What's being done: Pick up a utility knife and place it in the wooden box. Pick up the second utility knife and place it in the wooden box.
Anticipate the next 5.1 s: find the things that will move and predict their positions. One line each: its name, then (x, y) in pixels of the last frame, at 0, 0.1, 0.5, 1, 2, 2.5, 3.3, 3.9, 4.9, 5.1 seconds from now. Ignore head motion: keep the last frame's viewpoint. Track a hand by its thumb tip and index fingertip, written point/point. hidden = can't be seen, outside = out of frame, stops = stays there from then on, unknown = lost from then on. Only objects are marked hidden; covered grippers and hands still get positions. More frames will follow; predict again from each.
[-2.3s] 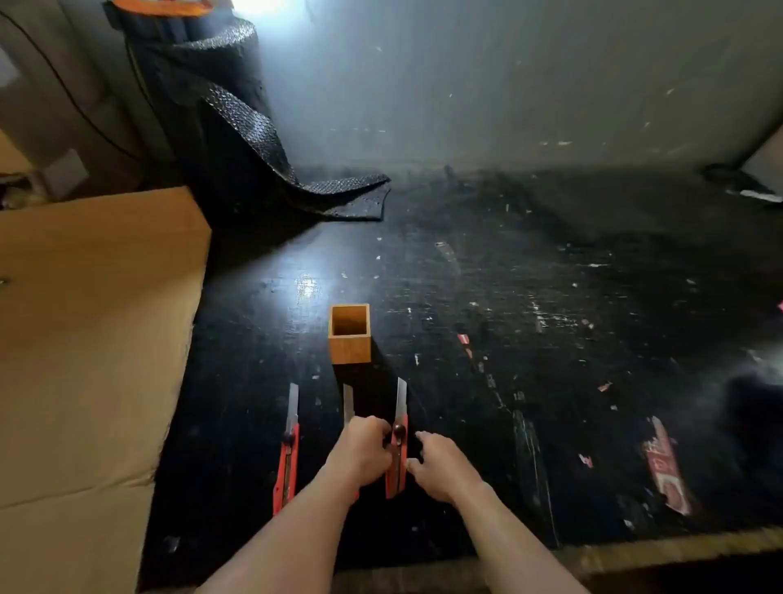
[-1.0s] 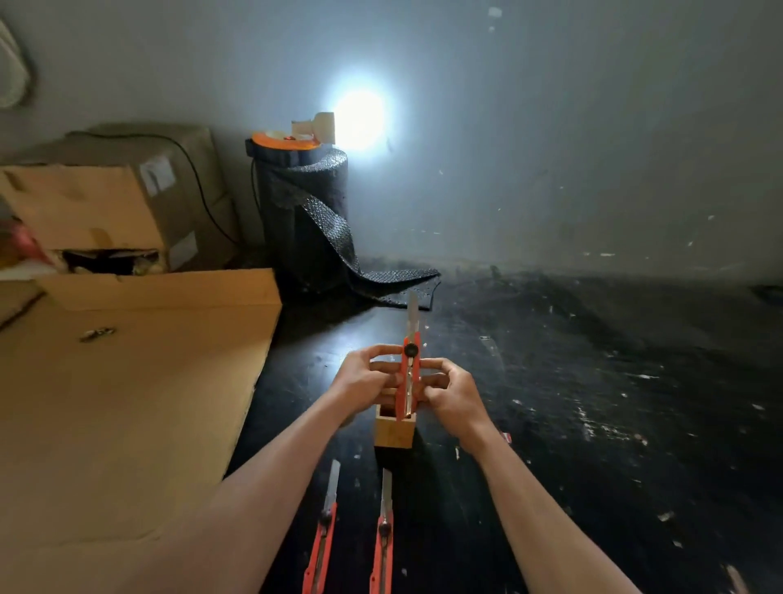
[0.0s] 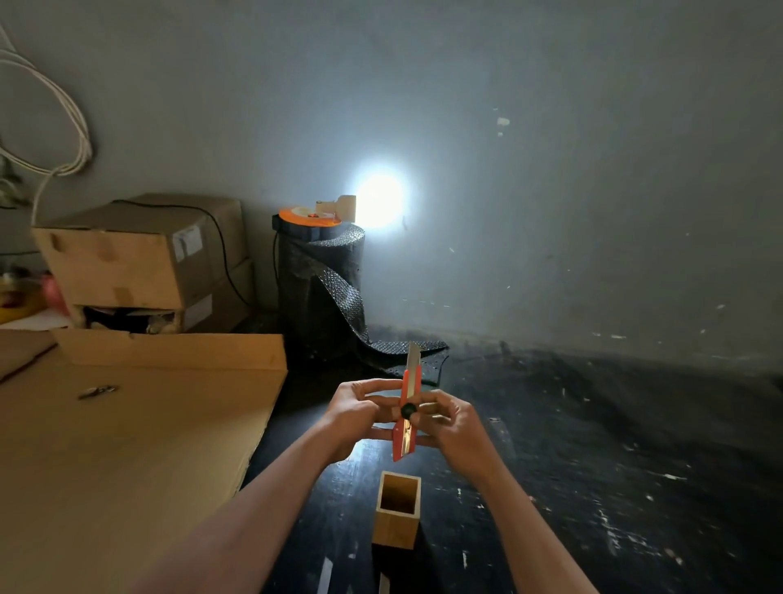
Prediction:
red utility knife: (407, 410) (407, 411) (411, 402) (416, 397) (415, 393) (410, 397) (408, 469) (406, 482) stops
red utility knife: (384, 584) (384, 584) (384, 584) (384, 584) (384, 584) (384, 584) (384, 584) (384, 584) outside outside
left hand: (392, 418)/(407, 390) (392, 415)/(405, 390) (403, 410)/(412, 382) (408, 406)/(419, 379) (407, 403)/(417, 375) (400, 408)/(411, 380) (402, 505)/(382, 461) (397, 509)/(380, 462) outside outside
right hand: (413, 411)/(409, 402) (411, 418)/(406, 410) (403, 426)/(411, 415) (407, 422)/(414, 407) (405, 421)/(416, 402) (404, 425)/(410, 412) (410, 460)/(410, 457) (416, 468)/(412, 463) outside outside

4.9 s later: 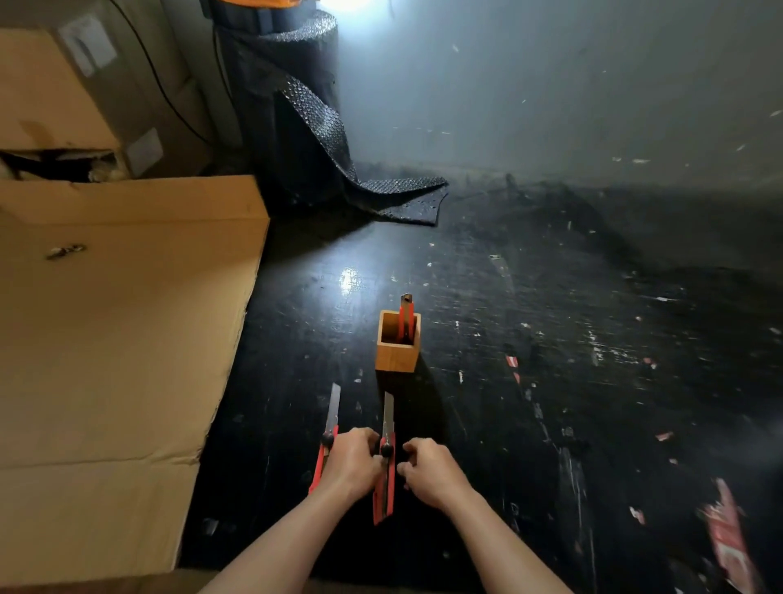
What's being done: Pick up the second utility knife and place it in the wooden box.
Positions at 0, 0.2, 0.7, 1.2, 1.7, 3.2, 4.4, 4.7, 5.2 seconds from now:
red utility knife: (385, 472) (383, 474) (392, 426) (409, 356) (400, 336) (416, 302) (413, 308) (396, 316) (396, 321)
left hand: (382, 456)/(387, 442) (380, 469)/(389, 449) (383, 424)/(393, 400) (395, 352)/(409, 318) (391, 332)/(402, 298) (404, 300)/(411, 259) (396, 340)/(380, 309) (387, 343)/(383, 317) (386, 342)/(382, 320)
right hand: (400, 462)/(401, 443) (391, 481)/(385, 468) (396, 430)/(398, 410) (416, 324)/(413, 309) (405, 353)/(402, 338) (407, 335)/(417, 323) (419, 294)/(420, 292) (402, 305)/(401, 304) (406, 309)/(405, 297)

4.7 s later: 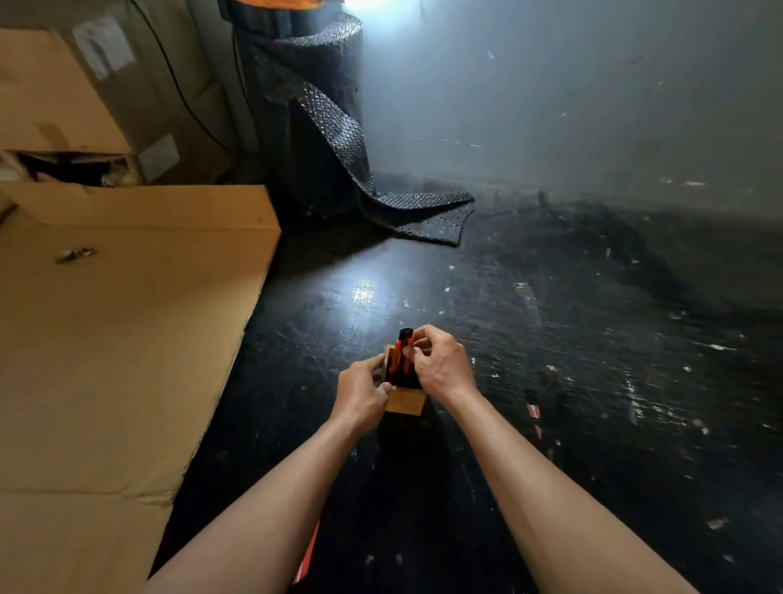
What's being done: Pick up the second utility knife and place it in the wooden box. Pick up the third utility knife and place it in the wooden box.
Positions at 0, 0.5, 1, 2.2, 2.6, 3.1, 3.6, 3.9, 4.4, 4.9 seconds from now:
red utility knife: (307, 551) (307, 551) (307, 551) (352, 450) (413, 403) (434, 373) (429, 358) (442, 363) (442, 340) (440, 333)
left hand: (390, 386)/(388, 353) (389, 384)/(386, 356) (328, 435)/(326, 408) (355, 439)/(364, 404) (408, 390)/(424, 356) (423, 363)/(438, 321) (417, 345)/(440, 304) (432, 354)/(451, 320) (433, 331)/(447, 296) (431, 319)/(446, 286)
right hand: (409, 345)/(408, 343) (412, 349)/(413, 335) (350, 428)/(353, 414) (363, 448)/(370, 423) (428, 363)/(426, 347) (446, 340)/(439, 310) (445, 344)/(437, 317) (461, 362)/(450, 332) (439, 376)/(434, 350) (429, 361)/(439, 346)

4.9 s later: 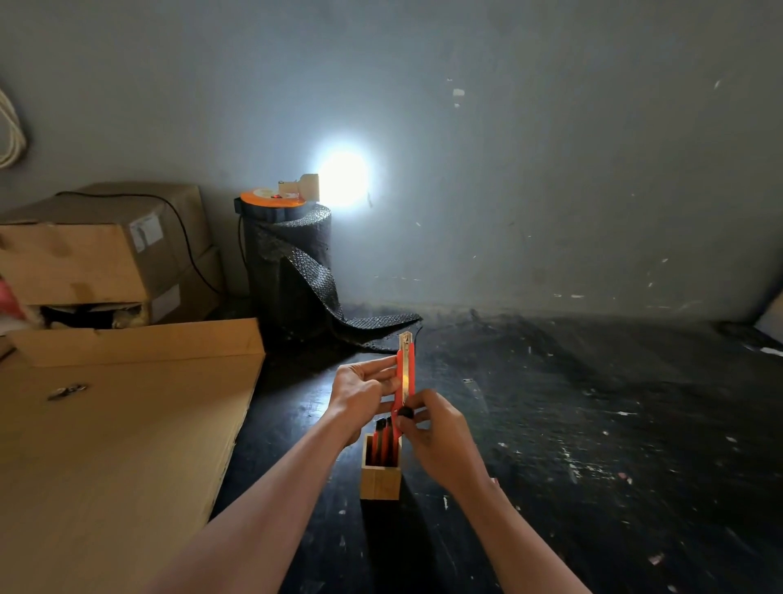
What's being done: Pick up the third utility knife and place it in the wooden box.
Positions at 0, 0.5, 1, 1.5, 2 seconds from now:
red utility knife: (404, 386) (400, 379) (398, 391) (402, 406) (389, 440)
left hand: (398, 385)/(405, 362) (395, 380)/(401, 358) (392, 394)/(399, 369) (384, 432)/(378, 411) (375, 468)/(369, 439)
right hand: (400, 414)/(405, 403) (402, 413)/(399, 395) (399, 402)/(408, 384) (407, 398)/(406, 393) (397, 431)/(393, 431)

